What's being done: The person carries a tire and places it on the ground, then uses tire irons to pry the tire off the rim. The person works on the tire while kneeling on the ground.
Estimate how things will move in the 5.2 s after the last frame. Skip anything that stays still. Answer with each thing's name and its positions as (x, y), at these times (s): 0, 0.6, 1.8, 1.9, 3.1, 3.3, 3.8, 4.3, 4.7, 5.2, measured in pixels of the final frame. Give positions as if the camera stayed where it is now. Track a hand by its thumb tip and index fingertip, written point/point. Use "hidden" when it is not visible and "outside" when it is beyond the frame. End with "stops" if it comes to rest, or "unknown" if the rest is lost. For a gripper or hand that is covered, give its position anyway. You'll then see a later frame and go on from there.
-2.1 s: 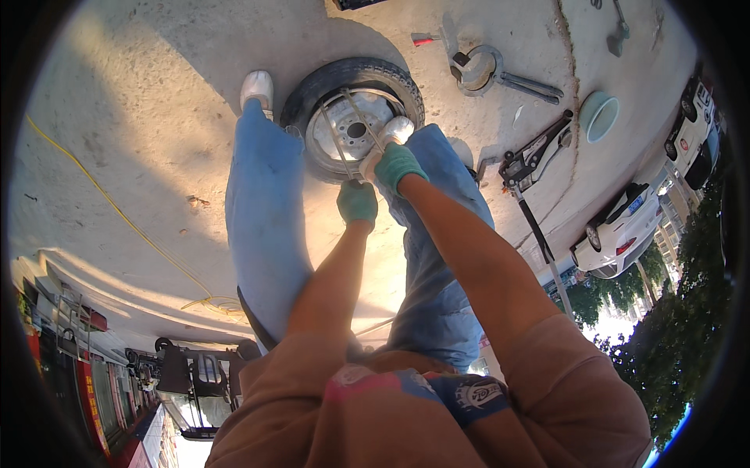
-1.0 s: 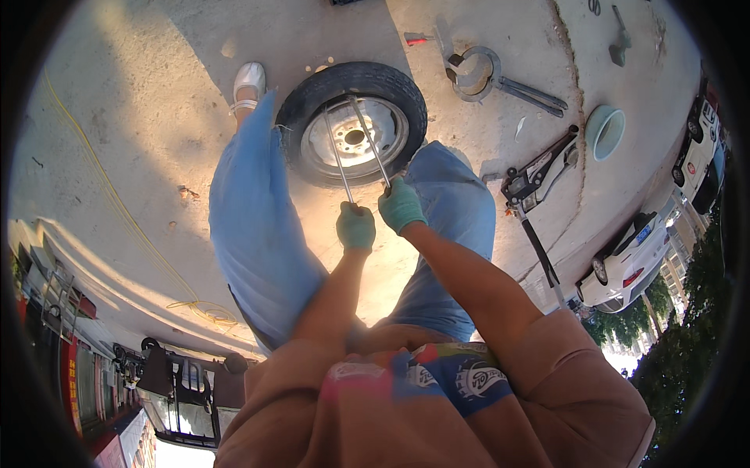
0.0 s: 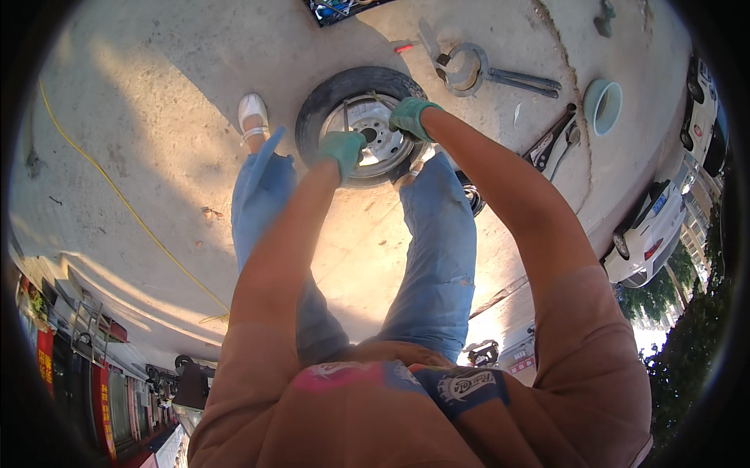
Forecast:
black tire on steel rim: (366, 131) (371, 118) (380, 127) (379, 127) (378, 128) (379, 128) (375, 121) (368, 116) stops
steel tire iron: (346, 122) (359, 116) (355, 153) (356, 153) (351, 156) (348, 155) (338, 139) (341, 136) (333, 133) (332, 130)
steel tire iron with black grip: (384, 105) (388, 106) (384, 147) (383, 147) (379, 149) (376, 147) (364, 132) (369, 126) (364, 123) (355, 122)
left hand: (361, 139)/(362, 146) (378, 148)/(374, 157) (369, 207)/(362, 207) (368, 207)/(361, 206) (362, 208)/(354, 206) (358, 206)/(351, 205) (348, 183)/(342, 181) (356, 180)/(348, 178) (351, 176)/(342, 176) (354, 166)/(342, 170)
right hand: (388, 127)/(396, 132) (388, 142)/(397, 140) (383, 199)/(387, 198) (383, 199)/(387, 197) (377, 200)/(381, 198) (373, 198)/(377, 196) (359, 177)/(366, 173) (370, 172)/(377, 168) (372, 167)/(378, 165) (355, 166)/(366, 162)

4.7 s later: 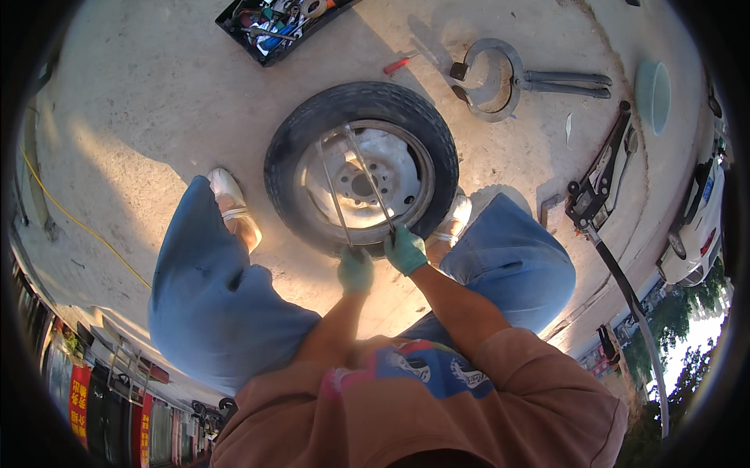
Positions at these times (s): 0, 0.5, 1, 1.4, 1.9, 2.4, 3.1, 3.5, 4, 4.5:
steel tire iron: (334, 197) (334, 193) (334, 181) (324, 185) (323, 178) stops
steel tire iron with black grip: (370, 179) (358, 179) (360, 164) (364, 156) (365, 157) (409, 141) (419, 125) (428, 131) (427, 138) (426, 123)
left hand: (364, 248)/(353, 250) (366, 235)/(353, 241) (359, 236)/(345, 236) (340, 239)/(317, 236) (331, 214)/(300, 227) (332, 213)/(299, 227) (328, 215)/(296, 229) stops
right hand: (387, 236)/(395, 231) (365, 238)/(380, 228) (368, 233)/(377, 220) (368, 222)/(377, 212) (375, 223)/(384, 212) (451, 185)/(453, 177) (472, 153)/(472, 148) (487, 163)/(489, 159) (489, 177)/(489, 174) (484, 146)/(480, 140)

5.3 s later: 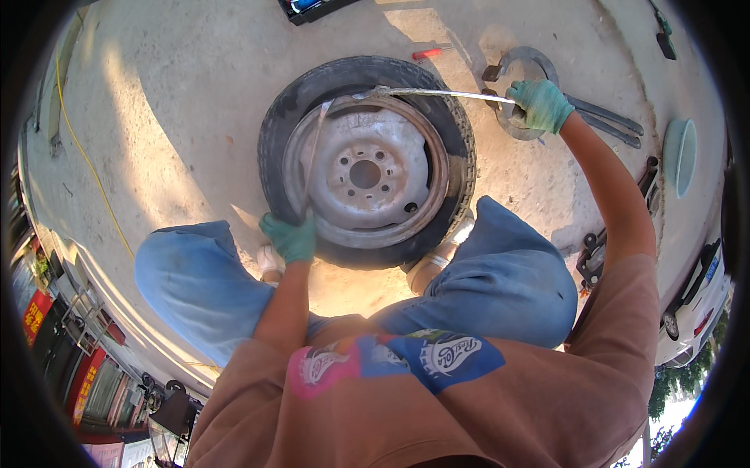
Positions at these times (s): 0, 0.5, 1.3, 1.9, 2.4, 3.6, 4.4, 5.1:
steel tire iron: (313, 160) (312, 160) (309, 166) (304, 184) (322, 146) stops
steel tire iron with black grip: (448, 94) (439, 80) (284, 159) (260, 165) (252, 170) (524, 118) (535, 95) (494, 115)
left hand: (310, 207)/(273, 213) (309, 208)/(272, 214) (296, 214)/(279, 217) (293, 209)/(282, 209) (133, 367)/(141, 366) (409, 74)/(414, 55) (406, 109)/(410, 73) (400, 109)/(406, 75)
right hand: (519, 108)/(512, 98) (510, 76)/(504, 72) (375, 164)/(364, 156) (321, 161)/(319, 150) (313, 159)/(313, 145) (599, 183)/(578, 152) (526, 149)/(524, 139) (565, 170)/(547, 164)

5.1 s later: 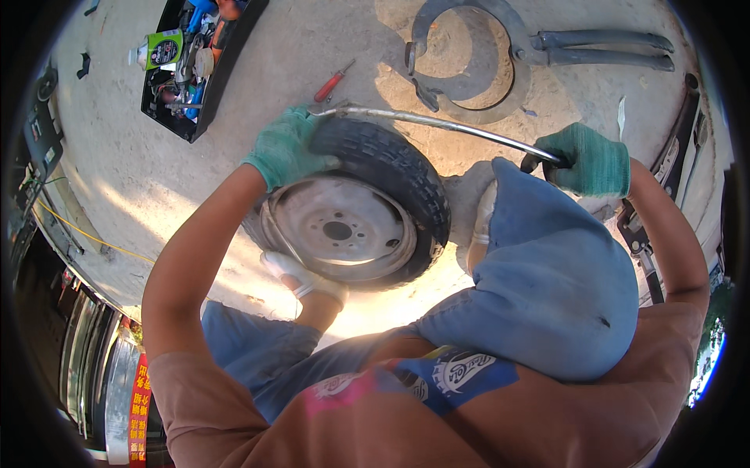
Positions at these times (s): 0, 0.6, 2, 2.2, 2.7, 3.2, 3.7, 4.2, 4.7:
steel tire iron with black grip: (439, 123) (461, 144) (443, 92) (433, 75) (411, 113) (379, 96) (400, 87) (364, 147) (409, 133)
left hand: (333, 162)/(327, 112) (336, 159)/(331, 115) (344, 147)/(339, 124) (344, 136)/(341, 119) (345, 127)/(340, 118) (355, 125)/(350, 115) (352, 124)/(346, 116) (347, 125)/(342, 119) (356, 119)/(352, 110)
right hand: (556, 172)/(530, 166) (586, 177)/(530, 137) (579, 47)/(531, 46) (586, 43)/(518, 31) (507, 47)/(482, 69) (443, 9)/(453, 53) outside/(458, 41) (477, 128)/(452, 148) (558, 107)/(508, 69)

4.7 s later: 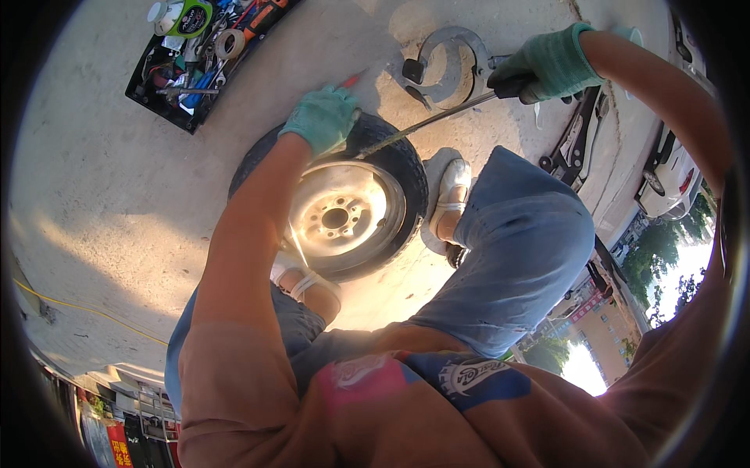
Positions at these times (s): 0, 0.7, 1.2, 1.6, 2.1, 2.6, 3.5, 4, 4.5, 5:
black tire on steel rim: (333, 206) (332, 207) (343, 192) (344, 189) (338, 187) (335, 188) (338, 193) stops
steel tire iron with black grip: (428, 121) (417, 119) (418, 81) (412, 84) (433, 103) (403, 83) (406, 88) (422, 86) (421, 83) (429, 104)
left hand: (356, 115)/(348, 108) (329, 155)/(327, 113) (324, 158)/(325, 117) (325, 158)/(329, 124) (332, 149)/(334, 120) (336, 146)/(337, 119) (337, 148)/(340, 119) (336, 152)/(347, 115) (333, 154)/(339, 122) (336, 145)/(344, 119)
right hand: (528, 104)/(495, 82) (514, 102)/(477, 95) (474, 52)/(440, 60) (464, 42)/(436, 52) (479, 54)/(456, 63) (466, 42)/(442, 46) (454, 60)/(433, 65) (474, 55)/(458, 58) (470, 53)/(451, 63) (484, 87)/(467, 85)

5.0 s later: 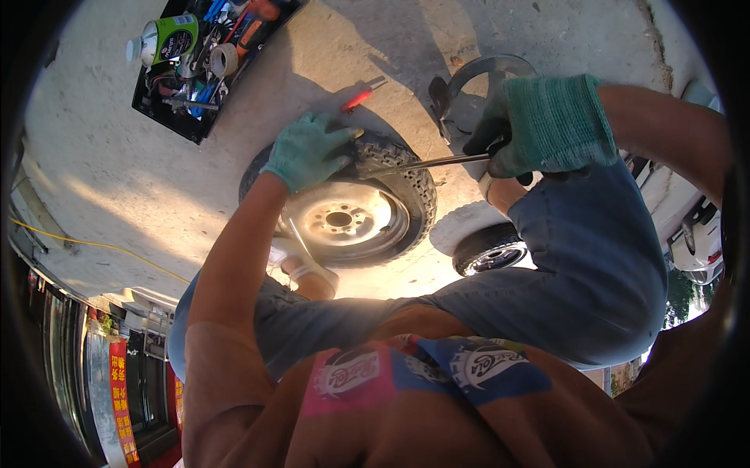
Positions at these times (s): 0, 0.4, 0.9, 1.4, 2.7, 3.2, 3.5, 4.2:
steel tire iron with black grip: (428, 164) (414, 130) (426, 138) (422, 148) (429, 168) (473, 151) (520, 134) (487, 108)
left hand: (342, 159)/(355, 132) (343, 159)/(356, 133) (332, 170)/(341, 122) (336, 165)/(333, 128) (338, 156)/(340, 125) (341, 169)/(342, 122) (355, 162)/(353, 124) (249, 184)/(241, 169)
right hand: (498, 160)/(484, 143) (488, 114)/(476, 105) (517, 117)/(497, 105) (496, 126)/(478, 113) (504, 166)/(491, 148) (550, 132)/(525, 114) (600, 133)/(573, 111) (595, 144)/(586, 119)

